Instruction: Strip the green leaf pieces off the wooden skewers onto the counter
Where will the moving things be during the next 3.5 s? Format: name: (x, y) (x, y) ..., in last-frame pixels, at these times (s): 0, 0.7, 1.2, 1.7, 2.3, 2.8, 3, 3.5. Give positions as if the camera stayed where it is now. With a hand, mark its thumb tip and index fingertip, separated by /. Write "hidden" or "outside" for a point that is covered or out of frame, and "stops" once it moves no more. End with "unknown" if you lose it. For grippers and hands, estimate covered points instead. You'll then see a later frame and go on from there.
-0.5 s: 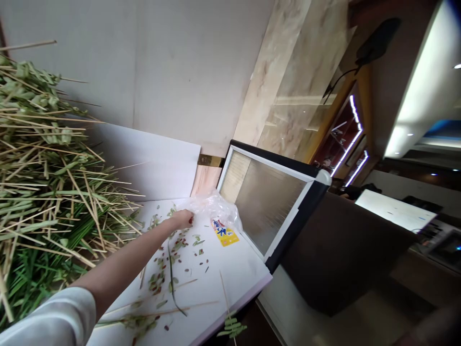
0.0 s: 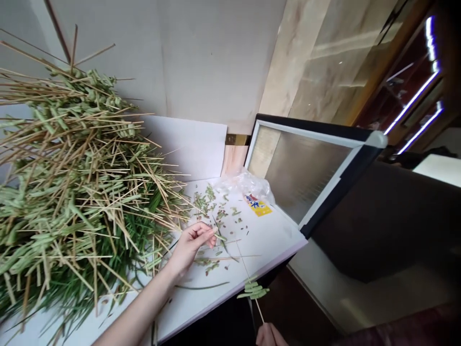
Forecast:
wooden skewer with green leaf pieces: hidden (233, 304) (234, 305) (235, 305) (237, 310) (237, 304) (242, 293) (242, 294)
small green leaf piece: (215, 232) (209, 243) (210, 243) (212, 246) (217, 253) (220, 257) (233, 280) (237, 279)
left hand: (216, 231)/(213, 236) (207, 245)/(207, 246) (209, 245)/(208, 247) (213, 248)/(211, 250) (219, 255)/(214, 261) (222, 259)/(217, 264) (234, 277)/(227, 282) (234, 280)/(231, 281)

